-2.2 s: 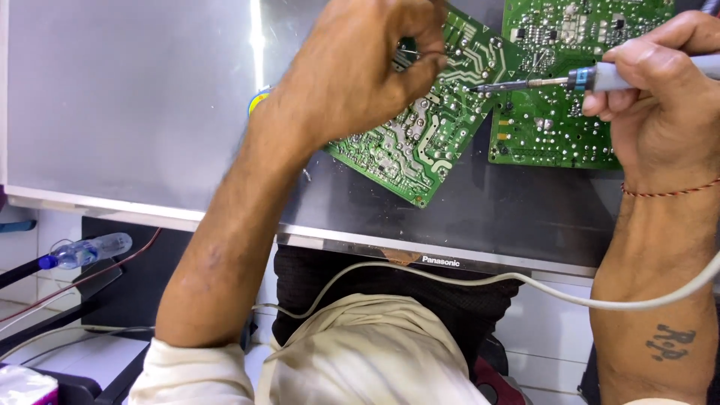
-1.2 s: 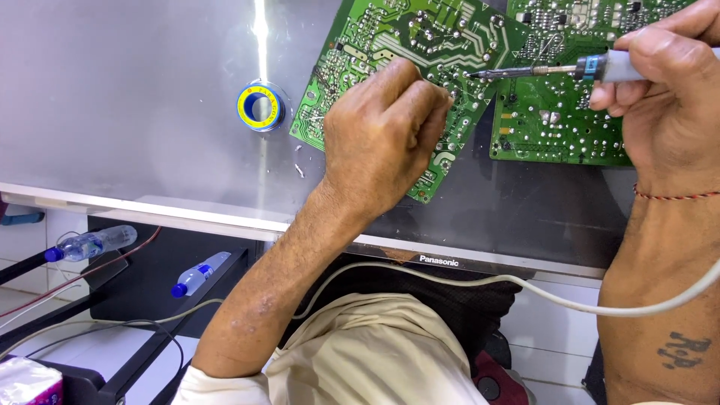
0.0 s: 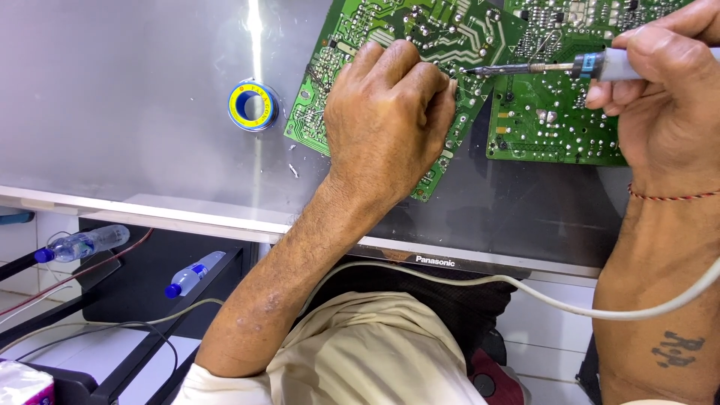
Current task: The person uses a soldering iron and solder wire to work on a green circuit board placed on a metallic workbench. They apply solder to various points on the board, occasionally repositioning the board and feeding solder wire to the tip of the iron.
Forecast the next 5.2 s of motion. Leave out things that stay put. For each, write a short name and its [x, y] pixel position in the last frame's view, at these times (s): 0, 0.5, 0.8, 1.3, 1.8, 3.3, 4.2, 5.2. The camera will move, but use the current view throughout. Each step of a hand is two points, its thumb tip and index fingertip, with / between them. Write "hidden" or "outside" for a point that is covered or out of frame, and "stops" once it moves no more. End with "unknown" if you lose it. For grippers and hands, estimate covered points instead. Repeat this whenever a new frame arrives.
grey soldering iron: [614, 64] [593, 104] [563, 150] [535, 183] [569, 160] [552, 185] [547, 189] [537, 187]
thin solder wire: [456, 79] [454, 73] [451, 72] [448, 74] [276, 119] stops
left hand: [447, 78]/[425, 100] [446, 73]/[426, 100] [444, 74]/[427, 94] [441, 75]/[423, 91] [416, 80]/[403, 75] [403, 76]/[394, 79] stops
right hand: [642, 40]/[634, 49] [586, 109]/[607, 89] [533, 141]/[557, 136] [496, 161]/[514, 159] [549, 136]/[574, 132] [533, 158]/[562, 154] [528, 163]/[552, 157] [520, 166]/[542, 159]

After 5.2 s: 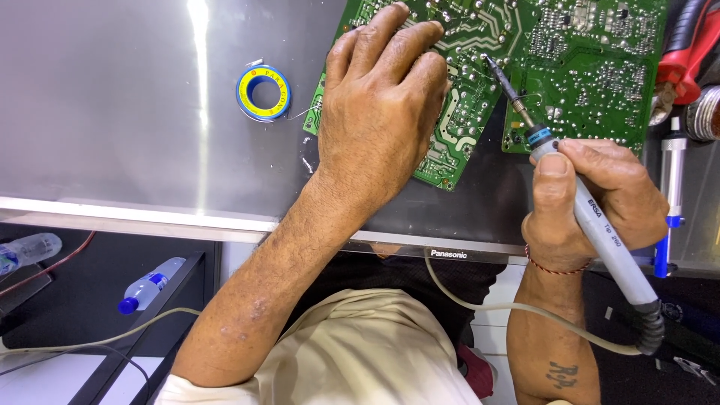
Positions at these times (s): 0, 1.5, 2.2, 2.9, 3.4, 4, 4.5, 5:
grey soldering iron: [568, 180] [552, 191] [554, 191] [552, 190] [556, 193] [563, 190] [564, 188] [612, 202]
right hand: [555, 160]/[569, 153] [535, 166]/[551, 163] [537, 166]/[551, 163] [534, 167]/[548, 163] [540, 168]/[554, 165] [547, 164]/[561, 158] [545, 162]/[559, 156] [631, 191]/[618, 188]

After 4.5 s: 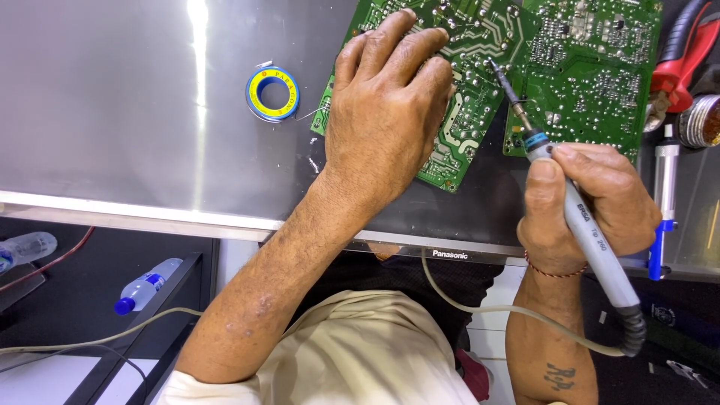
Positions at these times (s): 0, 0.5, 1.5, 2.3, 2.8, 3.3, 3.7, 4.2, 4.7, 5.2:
grey soldering iron: [564, 188] [609, 203] [588, 245] [597, 229] [597, 238] [588, 244] [567, 240] [554, 233] [545, 222] [547, 223]
green circuit board with wide pale traces: [424, 74] [424, 74] [424, 74] [424, 74] [424, 74] [422, 93] [424, 86] [421, 60] [419, 48] [425, 45]
thin solder wire: [307, 114] [312, 115] [360, 137] [338, 121] [330, 112] [338, 122] [344, 134] [334, 136] stops
left hand: [450, 74]/[441, 71] [457, 82]/[439, 82] [350, 155]/[341, 147] [325, 119]/[301, 166] [339, 135]/[319, 104] [356, 136]/[327, 104] [364, 141]/[336, 108] [373, 133]/[336, 99] [379, 130]/[335, 94] [381, 135]/[334, 96]
right hand: [546, 162]/[559, 158] [627, 192]/[615, 190] [582, 223]/[578, 214] [591, 203]/[582, 203] [593, 219]/[585, 217] [584, 221]/[575, 216] [560, 221]/[553, 212] [547, 212]/[550, 202] [540, 204]/[542, 198] [538, 204]/[540, 197]

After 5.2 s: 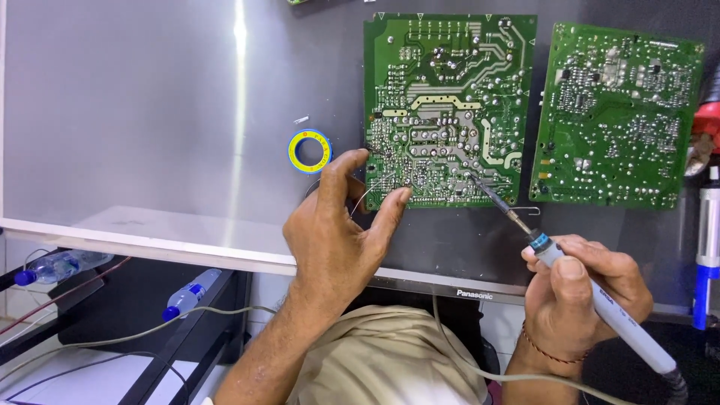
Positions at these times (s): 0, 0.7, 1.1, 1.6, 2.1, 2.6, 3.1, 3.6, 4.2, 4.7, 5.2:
right hand: [565, 259]/[568, 250] [568, 259]/[571, 252] [572, 270]/[575, 262] [568, 268]/[575, 263] [570, 268]/[574, 263] [572, 266]/[574, 260] [569, 268]/[573, 258] [570, 265]/[577, 260] [557, 258]/[569, 253] [561, 255]/[569, 247] [563, 258]/[572, 253]

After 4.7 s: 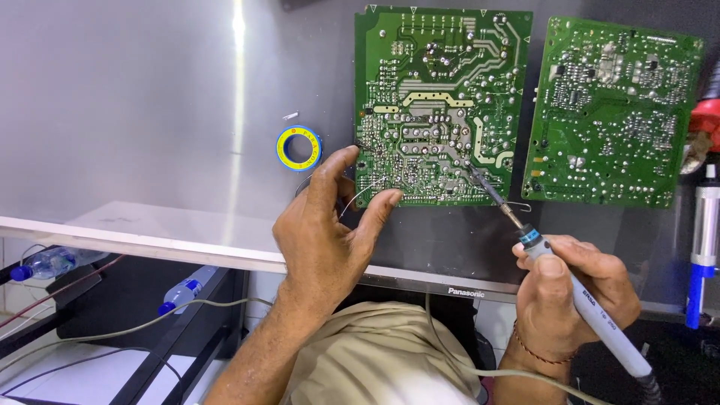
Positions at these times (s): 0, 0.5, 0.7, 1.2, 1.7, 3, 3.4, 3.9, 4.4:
grey soldering iron: [561, 276] [566, 280] [567, 279] [572, 283] [577, 283] [570, 278] stops
thin solder wire: [354, 197] [355, 198] [355, 199] [355, 194] [379, 206] [442, 170] stops
left hand: [393, 191]/[350, 152] [393, 192]/[351, 153] [395, 193]/[351, 154] [393, 192]/[352, 150] [327, 266]/[345, 237] [427, 171]/[427, 174] stops
right hand: [550, 256]/[559, 247] [551, 259]/[562, 253] [552, 260]/[562, 254] [556, 263]/[564, 254] [563, 265]/[573, 257] [557, 259]/[565, 252] [555, 260]/[561, 250] stops

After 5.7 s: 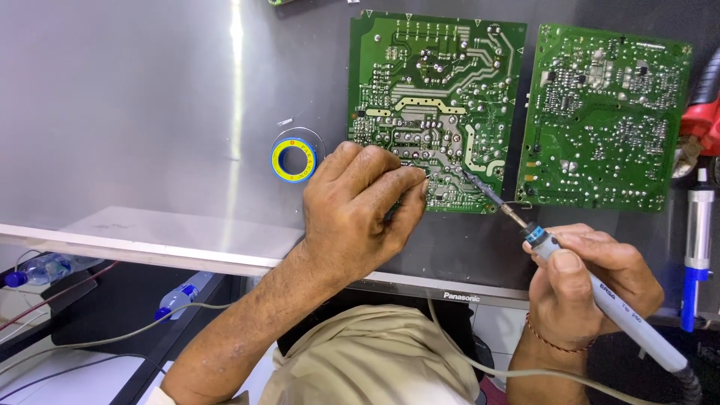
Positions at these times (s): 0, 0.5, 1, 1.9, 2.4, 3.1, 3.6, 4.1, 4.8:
right hand: [560, 248]/[566, 242] [560, 251]/[568, 245] [559, 254]/[566, 248] [554, 254]/[563, 251] [563, 253]/[571, 250] [574, 245]/[578, 245] [571, 247]/[576, 246] stops

